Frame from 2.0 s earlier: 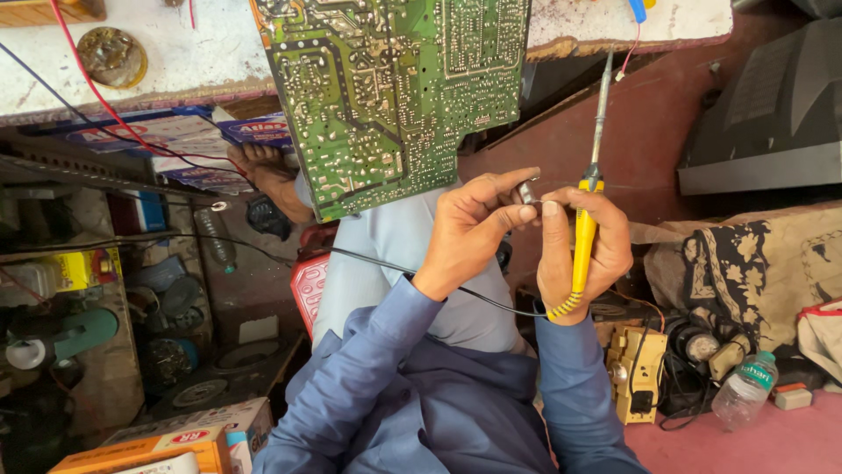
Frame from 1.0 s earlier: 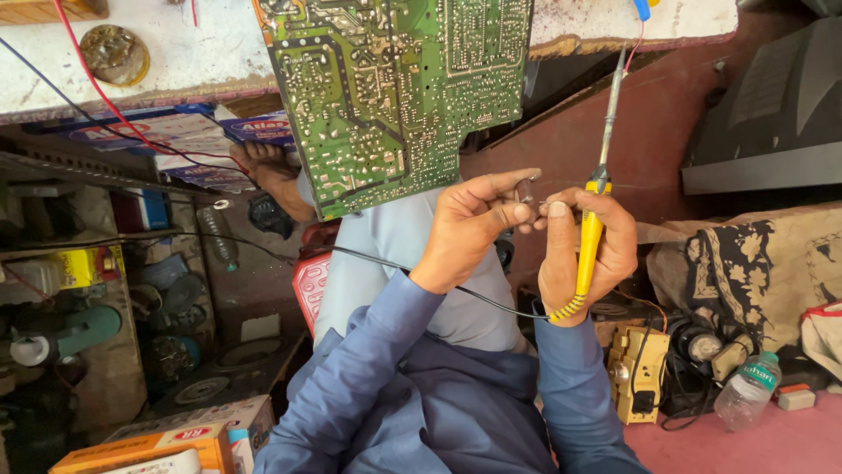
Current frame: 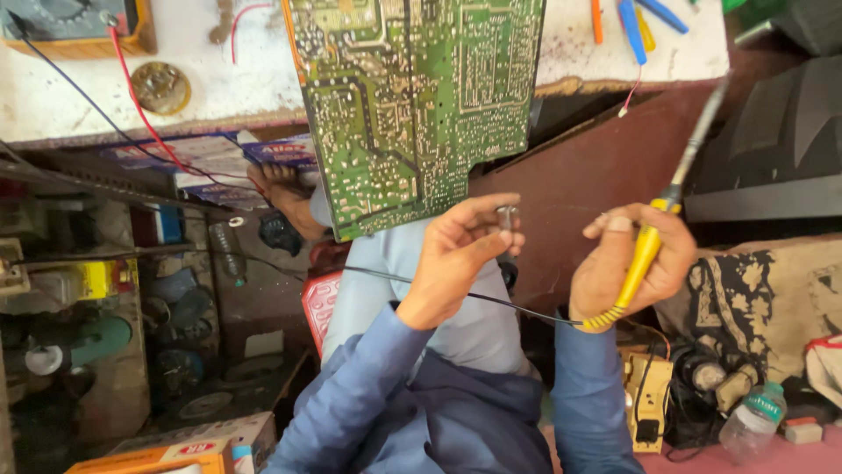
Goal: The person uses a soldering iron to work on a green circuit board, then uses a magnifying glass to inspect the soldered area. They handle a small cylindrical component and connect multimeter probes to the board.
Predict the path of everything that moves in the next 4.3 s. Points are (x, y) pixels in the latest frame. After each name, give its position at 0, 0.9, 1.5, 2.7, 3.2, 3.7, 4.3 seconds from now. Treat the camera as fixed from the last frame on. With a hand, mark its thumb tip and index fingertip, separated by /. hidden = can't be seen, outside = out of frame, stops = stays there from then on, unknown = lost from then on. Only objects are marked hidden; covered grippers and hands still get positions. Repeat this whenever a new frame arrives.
yellow soldering iron: (662, 213) (676, 141) (611, 136) (167, 140) (483, 161) (506, 169) (561, 187)
small brown cylindrical capacitor: (505, 219) (483, 218) (473, 207) (150, 274) (250, 171) (245, 148) (185, 96)
left hand: (506, 237)/(513, 200) (495, 234)/(503, 196) (459, 204)/(488, 171) (133, 286)/(152, 264) (220, 201)/(236, 174) (231, 163)/(249, 150) (177, 96)/(196, 108)
right hand: (626, 218)/(653, 211) (682, 157)/(682, 127) (637, 143)/(617, 139) (154, 131)/(164, 126) (524, 163)/(490, 145) (552, 176)/(515, 169) (606, 203)/(573, 186)

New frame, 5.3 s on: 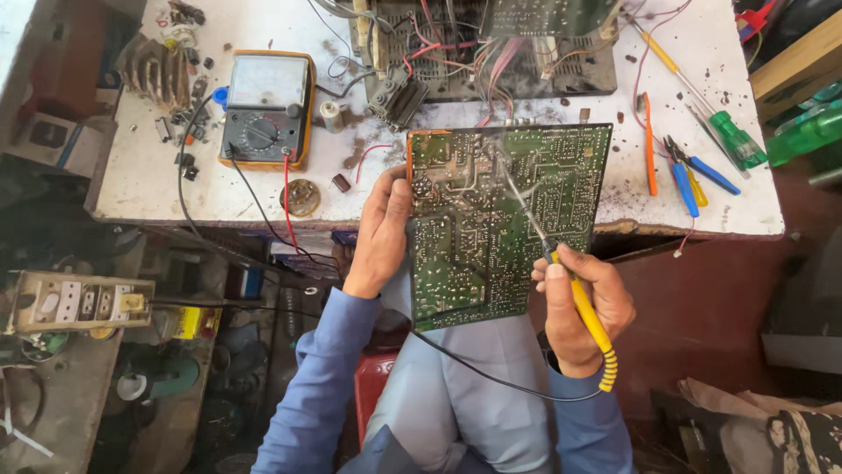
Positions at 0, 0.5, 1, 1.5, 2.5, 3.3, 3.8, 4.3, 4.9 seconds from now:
yellow soldering iron: (558, 261) (560, 261) (556, 259) (555, 261) (553, 261) (555, 261) (558, 258) (653, 276) (656, 263)
left hand: (403, 184)/(420, 169) (395, 176)/(418, 202) (395, 181)/(431, 188) (395, 181)/(431, 194) (394, 182)/(431, 190) (392, 183)/(430, 191) (396, 189)/(424, 184) (314, 236)/(331, 221) (261, 261)/(255, 253)
right hand: (556, 268)/(563, 251) (562, 268)/(565, 253) (560, 268)/(563, 252) (562, 270)/(565, 253) (557, 271)/(561, 254) (565, 268)/(565, 253) (573, 264)/(570, 251) (678, 278)/(652, 280) (680, 268)/(661, 286)

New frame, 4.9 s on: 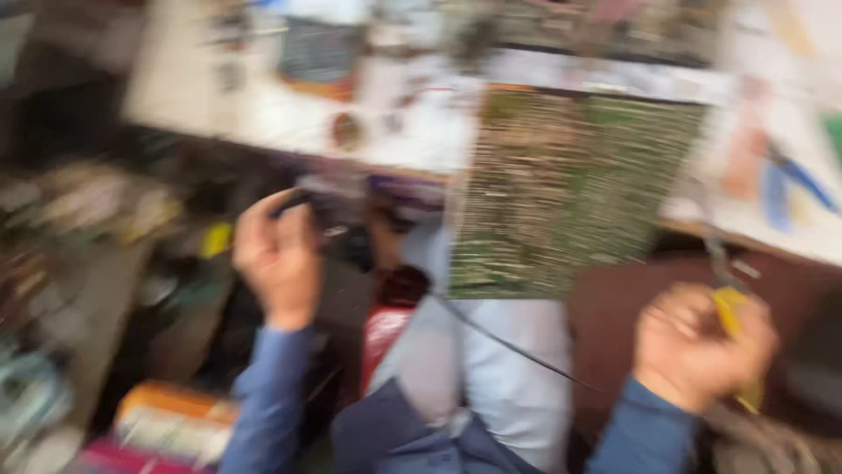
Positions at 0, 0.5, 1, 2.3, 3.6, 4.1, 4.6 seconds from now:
yellow soldering iron: (728, 300) (684, 302) (634, 304) (641, 292) (605, 279) stops
green circuit board: (563, 191) (563, 191) (563, 191) (569, 209) (560, 214) stops
black magnifying glass: hidden hidden hidden (507, 202) (575, 209) stops
left hand: (294, 209)/(290, 199) (163, 162)/(120, 144) (23, 114)/(33, 133) (488, 275)/(474, 243) (547, 274)/(528, 239) stops
right hand: (756, 313)/(726, 327) (659, 253)/(640, 260) (676, 312)/(651, 308) (666, 302)/(657, 285) (606, 287)/(617, 271) (609, 289)/(618, 271) (621, 289)/(626, 269)

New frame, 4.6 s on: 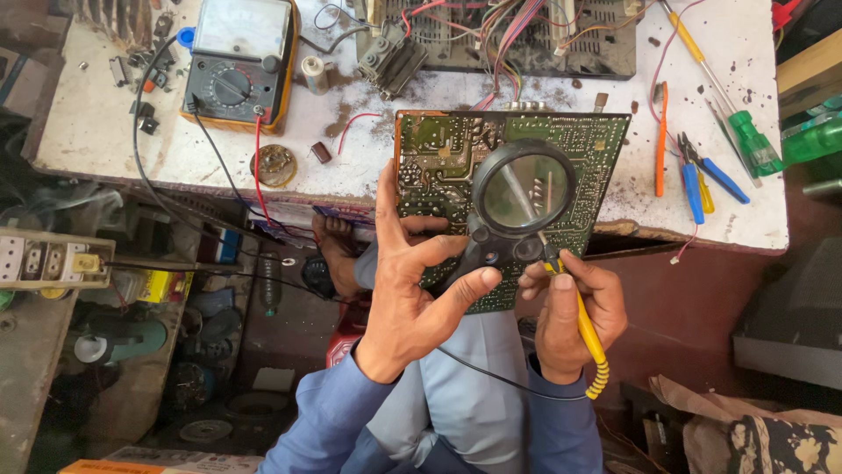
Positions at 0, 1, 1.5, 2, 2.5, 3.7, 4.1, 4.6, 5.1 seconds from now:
yellow soldering iron: (554, 267) (593, 285) (540, 269) (539, 269) (532, 271) (537, 270) (601, 278) (620, 277) (546, 272)
right hand: (567, 278)/(570, 257) (615, 294)/(610, 281) (543, 278)/(549, 260) (541, 279)/(546, 259) (531, 279)/(541, 262) (553, 277)/(556, 257) (621, 288)/(608, 281) (643, 289)/(631, 277) (555, 281)/(557, 262)

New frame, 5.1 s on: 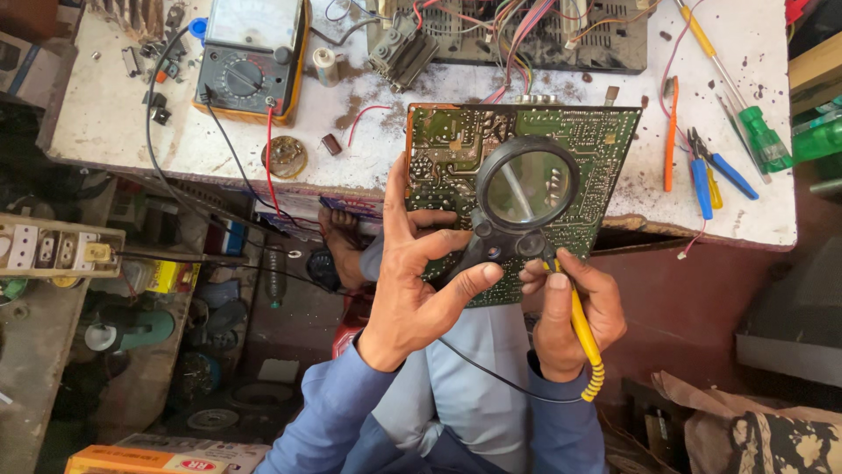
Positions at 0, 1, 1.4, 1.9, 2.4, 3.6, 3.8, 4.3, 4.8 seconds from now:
yellow soldering iron: (554, 266) (552, 271) (560, 265) (556, 265) (560, 263) (604, 276) (573, 266) (556, 261) (545, 264)
right hand: (562, 275)/(564, 256) (564, 280)/(566, 263) (572, 274)/(576, 254) (564, 271)/(568, 253) (574, 272)/(575, 254) (627, 284)/(617, 261) (592, 273)/(588, 247) (570, 269)/(569, 245) (547, 273)/(554, 253)

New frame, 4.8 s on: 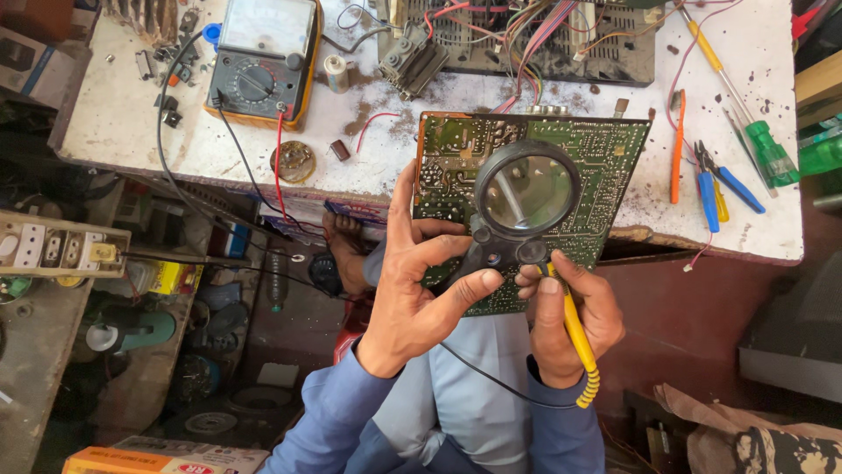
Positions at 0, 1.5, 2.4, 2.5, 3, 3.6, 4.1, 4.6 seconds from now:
yellow soldering iron: (550, 270) (552, 271) (641, 275) (665, 282) (642, 285) (556, 271) (550, 263) (556, 266)
right hand: (552, 279)/(559, 259) (560, 280)/(563, 260) (668, 284)/(647, 274) (686, 283)/(665, 286) (669, 291)/(652, 272) (567, 282)/(571, 262) (558, 274)/(562, 250) (565, 276)/(569, 253)

